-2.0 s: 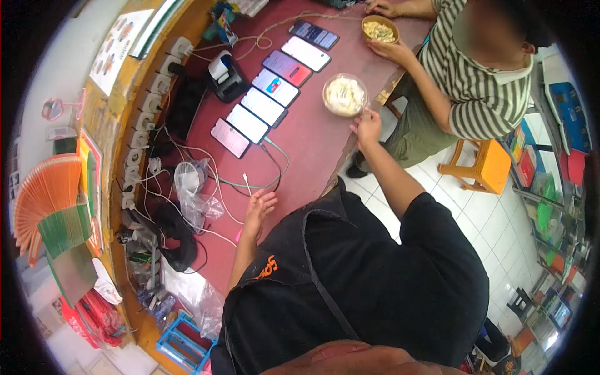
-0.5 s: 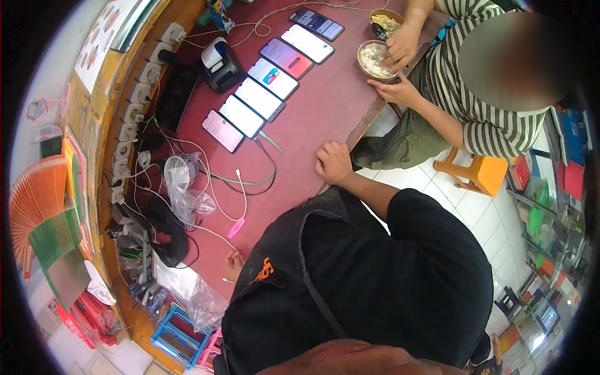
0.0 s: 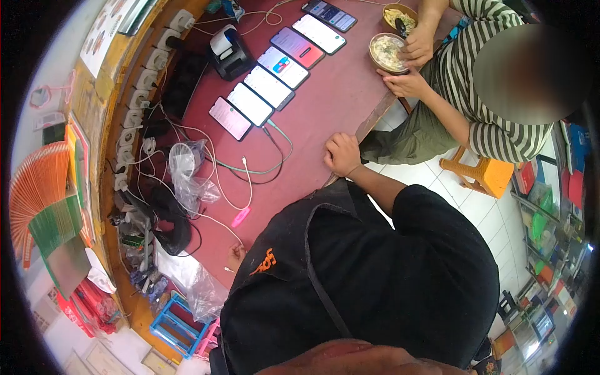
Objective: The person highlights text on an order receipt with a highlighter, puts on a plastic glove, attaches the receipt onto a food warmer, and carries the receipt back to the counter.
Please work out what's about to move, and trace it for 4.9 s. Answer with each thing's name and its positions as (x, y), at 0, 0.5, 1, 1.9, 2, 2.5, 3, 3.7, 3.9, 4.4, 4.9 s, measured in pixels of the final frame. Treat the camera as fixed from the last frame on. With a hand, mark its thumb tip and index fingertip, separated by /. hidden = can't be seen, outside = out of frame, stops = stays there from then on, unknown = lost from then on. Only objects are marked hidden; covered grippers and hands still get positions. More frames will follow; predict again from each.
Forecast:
paper food bowl with clear lid: (389, 53) (389, 53) (389, 53) (389, 53) (389, 53) (389, 53) (352, 78) (356, 83) (347, 123) (307, 183) (313, 164)
long white paper receipt: (221, 42) (221, 42) (219, 38) (237, 76) (241, 76) (264, 164) (245, 208) (233, 225) (224, 245) (206, 284) (205, 332)
left hand: (241, 243)/(238, 241) (238, 242)/(232, 240) (242, 253)/(237, 253) (237, 251)/(232, 250) (233, 246)/(227, 245) (255, 204)/(242, 194) (249, 214)/(244, 206) (233, 240)/(222, 220) (222, 260)/(211, 242) (210, 306)/(188, 291) (217, 362)/(180, 349)
right hand: (329, 151)/(330, 146) (308, 142)/(308, 139) (213, 52)/(216, 33) (256, 108)/(250, 105) (262, 110)/(258, 109) (251, 199)/(240, 193) (346, 95)/(356, 97) (362, 101)/(368, 101) (353, 144)/(355, 141) (307, 201)/(320, 187) (305, 180)/(318, 166)

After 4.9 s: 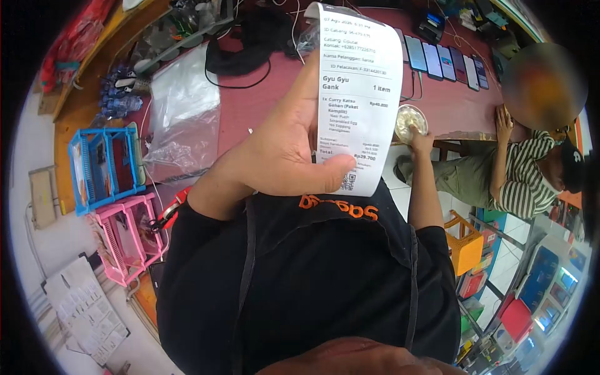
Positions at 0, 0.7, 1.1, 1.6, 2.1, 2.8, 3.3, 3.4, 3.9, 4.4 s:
paper food bowl with clear lid: (410, 124) hidden hidden hidden (380, 114) stops
long white paper receipt: (356, 98) (380, 112) (382, 109) (368, 126) (421, 114) (453, 69) (455, 34) (477, 24) (467, 2) outside
short white order receipt: hidden hidden hidden hidden hidden (475, 89) (473, 72) (468, 63) (410, 47) (398, 55)
left hand: (345, 160)/(353, 43) (358, 137)/(387, 85) (365, 88)/(361, 93) (397, 105)/(387, 100) (477, 109)/(475, 106) (471, 88)/(475, 74) (469, 88)/(479, 87) (464, 78)/(473, 74) (408, 42)/(406, 36) (398, 47)/(390, 43)
right hand: (413, 124)/(424, 126) (428, 78)/(447, 49) (475, 113)/(519, 126) (405, 114)/(402, 111) (471, 108)/(466, 105) (514, 78)/(511, 69) (500, 45)/(503, 48) (513, 39)/(519, 41) (505, 9)/(503, 5) (503, 10)/(507, 7)

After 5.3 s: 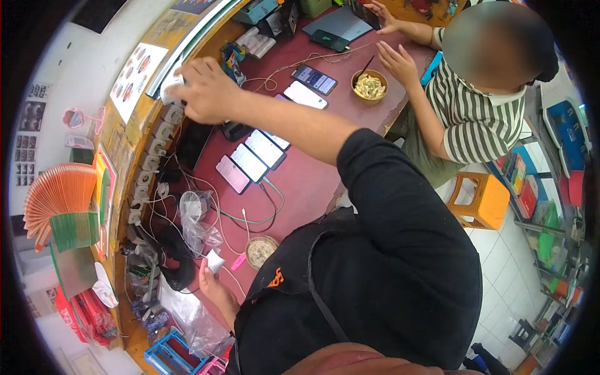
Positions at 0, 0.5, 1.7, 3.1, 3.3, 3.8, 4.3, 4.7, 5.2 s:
paper food bowl with clear lid: (262, 251) (262, 251) (262, 251) (262, 251) (262, 251) (262, 251) (262, 251) (243, 260) (290, 224)
short white order receipt: (215, 261) (234, 266) (269, 275) (191, 361) (199, 352) (196, 372) (195, 370) (236, 292) (269, 253)
left hand: (206, 266)/(204, 256) (233, 269)/(226, 258) (258, 264)/(263, 265) (197, 374)/(183, 354) (198, 364)/(189, 345) outside/(186, 362) outside/(185, 361) (230, 293)/(227, 283) (269, 257)/(265, 241)
right hand: (188, 100)/(172, 90) (264, 200)/(255, 194) (290, 238)/(290, 233) (251, 253)/(252, 248) (248, 253)/(250, 247) (266, 268)/(266, 264) (285, 273)/(284, 268) (248, 254)/(255, 248) (303, 223)/(306, 220)

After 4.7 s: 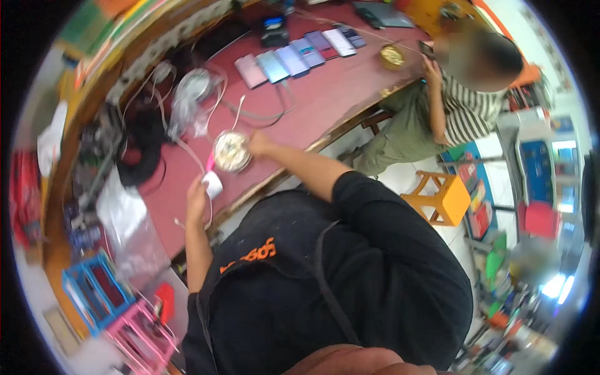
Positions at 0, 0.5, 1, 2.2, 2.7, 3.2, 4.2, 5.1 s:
paper food bowl with clear lid: (232, 151) (319, 117) (389, 70) (378, 68) (341, 86) (290, 126) (253, 168) (173, 202)
short white order receipt: (212, 184) (269, 144) (298, 108) (296, 112) (266, 123) (240, 137) (229, 171) (176, 214)
left hand: (206, 180)/(204, 171) (272, 145)/(269, 131) (304, 105)/(299, 97) (301, 109)/(295, 100) (266, 117)/(262, 109) (241, 135)/(231, 122) (243, 174)/(230, 165) (175, 218)/(168, 212)
right hand: (243, 142)/(249, 141) (314, 125)/(315, 126) (375, 82)/(379, 88) (347, 71)/(347, 69) (335, 93)/(336, 79) (312, 132)/(300, 120) (267, 156)/(266, 149) (216, 163)/(212, 158)

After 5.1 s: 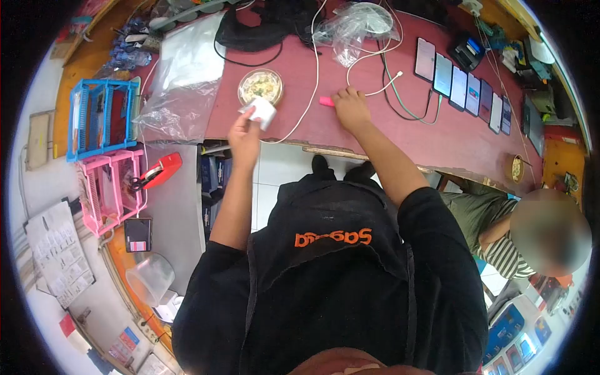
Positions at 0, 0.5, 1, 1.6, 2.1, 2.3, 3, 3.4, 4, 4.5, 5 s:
short white order receipt: (261, 112) (380, 127) (381, 134) stops
pink highlighter: (329, 101) (421, 131) (392, 144) (422, 137) (407, 141) (406, 140) (422, 134) (406, 141) (405, 143) (402, 146) (400, 141)
pink highlighter cap: hidden (416, 120) (378, 135) (369, 140) (379, 135) (385, 133) (379, 129) (382, 126) (381, 126) (381, 126) (373, 130)
left hand: (259, 116)/(255, 104) (380, 130)/(381, 113) (378, 135)/(376, 124) (373, 135)/(363, 130) (383, 138)/(375, 131) (387, 137)/(379, 130) (383, 138)/(375, 131) (381, 137)/(373, 131) (379, 136)/(370, 130) (379, 136)/(370, 131) (377, 128)/(366, 125)
right hand: (338, 101)/(337, 93) (420, 131)/(424, 125) (389, 140)/(393, 132) (423, 134)/(420, 134) (402, 135)/(406, 131) (397, 135)/(404, 129) (422, 132)/(419, 125) (398, 135)/(403, 130) (393, 136)/(400, 130) stops

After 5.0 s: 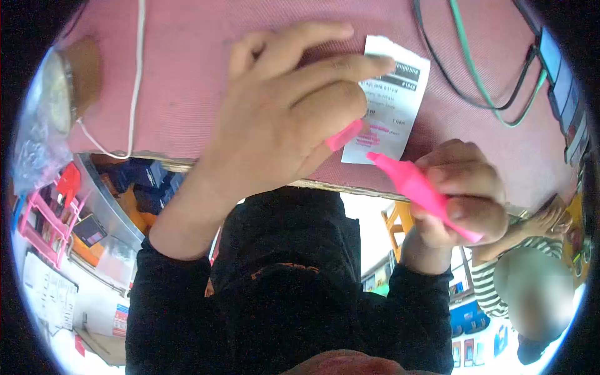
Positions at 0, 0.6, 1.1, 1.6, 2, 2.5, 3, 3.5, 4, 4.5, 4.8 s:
short white order receipt: (387, 103) (357, 92) (304, 38) (435, 334) (440, 320) (403, 312) (388, 320) (413, 332) outside outside outside
pink highlighter: (424, 194) (445, 157) (485, 26) stops
pink highlighter cap: (345, 135) (471, 157) hidden hidden hidden hidden hidden hidden hidden hidden hidden
left hand: (363, 125)/(317, 113) (364, 122)/(378, 60) (342, 90)/(281, 20) (411, 358)/(438, 347) outside (365, 341)/(379, 300) (365, 302)/(381, 285) (331, 366)/(334, 344) outside unknown
right hand: (404, 209)/(444, 204) (444, 195)/(456, 207) (540, 228)/(584, 219) (426, 349)/(452, 329) (453, 333)/(478, 327) (414, 326)/(433, 320) (397, 332)/(416, 329) (416, 342)/(419, 342) outside outside outside

